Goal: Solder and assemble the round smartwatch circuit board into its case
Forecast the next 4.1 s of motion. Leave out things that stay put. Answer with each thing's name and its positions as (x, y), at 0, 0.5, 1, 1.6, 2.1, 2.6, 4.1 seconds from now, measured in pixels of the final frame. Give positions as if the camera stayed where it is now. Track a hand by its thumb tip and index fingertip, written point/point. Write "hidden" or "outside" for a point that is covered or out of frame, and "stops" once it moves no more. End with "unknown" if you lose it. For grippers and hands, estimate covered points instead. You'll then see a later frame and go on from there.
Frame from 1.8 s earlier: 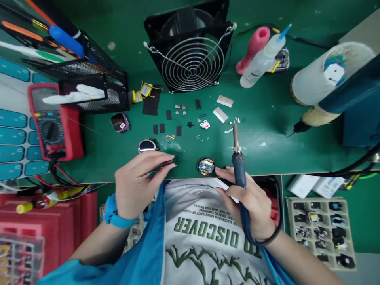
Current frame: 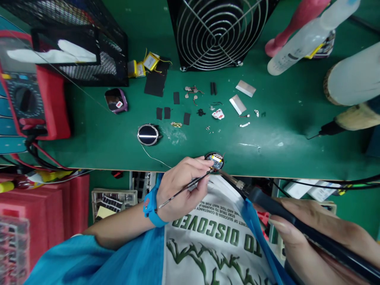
soldering iron with dark blue handle: (268, 203) (269, 203) (270, 202) outside hidden hidden hidden
black tweezers: (186, 188) (186, 188) (187, 187) (183, 183) (191, 169) (176, 154) (269, 195)
left hand: (207, 176)/(213, 178) (208, 176)/(213, 178) (208, 176)/(213, 178) (204, 177)/(208, 177) (210, 160)/(204, 163) (201, 156)/(206, 160) (212, 174)/(214, 175)

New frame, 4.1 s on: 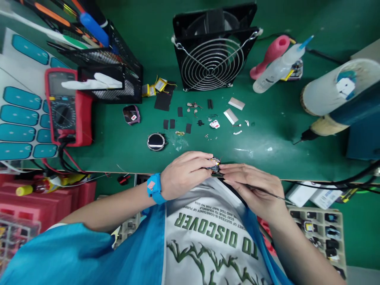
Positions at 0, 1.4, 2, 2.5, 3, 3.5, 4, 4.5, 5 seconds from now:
black tweezers: (258, 189) (278, 171) (257, 146) (258, 143) (259, 140) stops
round smartwatch case with circuit board: (214, 167) (214, 168) (213, 168) (215, 172) (213, 171) (212, 168) (213, 168) (252, 208) (244, 209)
left hand: (211, 174)/(212, 175) (212, 177)/(206, 180) (221, 178)/(211, 169) (218, 180)/(217, 165) (216, 182)/(217, 164) (209, 175)/(216, 166) (212, 173)/(218, 163) (241, 213)/(264, 210) (247, 211)/(237, 197)
right hand: (228, 182)/(221, 182) (247, 171)/(248, 172) (251, 152)/(264, 155) unknown

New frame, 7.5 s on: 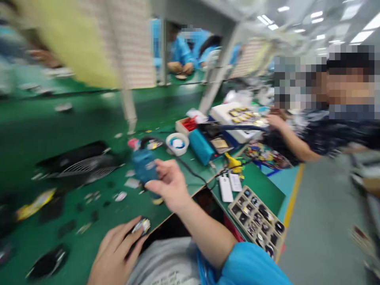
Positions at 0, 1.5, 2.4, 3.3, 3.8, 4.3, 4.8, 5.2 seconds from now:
round smartwatch case with circuit board: (142, 226) (132, 242) (131, 244) (130, 245) (136, 241) (138, 239) (138, 240) (135, 240)
teal electric screwdriver: (147, 170) (150, 193) (145, 184) (127, 221) (135, 213) (136, 207) (123, 202) (113, 199)
left hand: (140, 243)/(146, 231) (116, 239)/(120, 243) (121, 244)/(128, 239) (128, 244)/(129, 248) (140, 247)/(140, 236) (141, 245)/(141, 237) (141, 245)/(141, 236) (138, 241)/(132, 233)
right hand: (138, 190)/(152, 165) (116, 218)/(128, 192) (127, 209)/(140, 187) (89, 252)/(98, 222) (96, 244)/(109, 217) (96, 247)/(105, 219) unknown

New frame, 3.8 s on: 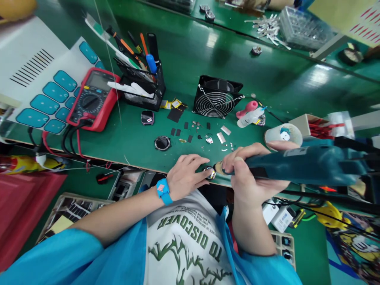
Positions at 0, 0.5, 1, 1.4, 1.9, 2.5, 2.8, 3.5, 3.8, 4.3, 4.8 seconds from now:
teal electric screwdriver: (285, 165) (277, 159) (269, 145) (263, 135) (294, 159) (305, 169) (310, 175) (295, 173) (293, 171) (290, 166) (297, 160)
left hand: (210, 179)/(211, 172) (210, 178)/(210, 173) (209, 178)/(210, 173) (209, 174)/(208, 165) (207, 163)/(204, 166) (209, 179)/(218, 161) (213, 180)/(215, 166) (211, 177)/(213, 173) (212, 177)/(213, 174) (212, 178)/(213, 174) (200, 147)/(199, 148)
right hand: (232, 157)/(268, 148) (221, 157)/(251, 145) unknown

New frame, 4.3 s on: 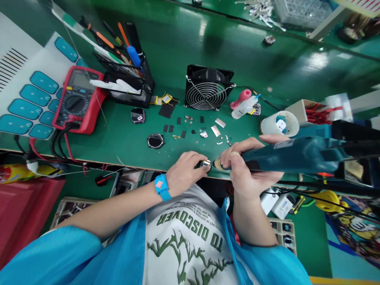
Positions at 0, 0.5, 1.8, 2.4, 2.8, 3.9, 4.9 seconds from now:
teal electric screwdriver: (280, 156) (289, 149) (305, 168) (306, 164) (296, 165) (283, 160) (318, 132)
left hand: (207, 173)/(209, 169) (194, 142)/(193, 144) (210, 164)/(213, 163) (204, 172)/(215, 164) (210, 172)/(211, 167) (211, 173)/(213, 167) (204, 171)/(202, 160)
right hand: (229, 153)/(259, 143) (246, 143)/(280, 138) (246, 158)/(290, 149) (242, 161)/(284, 150) (242, 156)/(275, 149) (229, 154)/(255, 146) (285, 130)/(325, 118)

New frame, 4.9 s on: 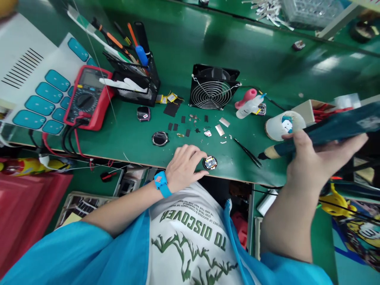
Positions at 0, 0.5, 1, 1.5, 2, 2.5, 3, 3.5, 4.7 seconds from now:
round smartwatch case with circuit board: (210, 163) (215, 164) (214, 164) (213, 165) (214, 184) (217, 188) (217, 187) (201, 164) (202, 164)
teal electric screwdriver: (327, 131) (315, 120) stops
left hand: (207, 170)/(205, 158) (212, 172)/(221, 155) (199, 167)/(216, 157) (200, 166)/(208, 162) (209, 184)/(213, 182) (211, 188)/(217, 186) (215, 188)/(216, 184) (199, 164)/(199, 163) (201, 171)/(205, 164)
right hand: (291, 129)/(335, 117) (245, 163)/(242, 160) (217, 174)/(220, 168) (207, 172)/(213, 164) (214, 193)/(217, 187) (222, 194)/(218, 192) (221, 190)/(225, 192) (216, 167)/(218, 164) (228, 157)/(227, 155)

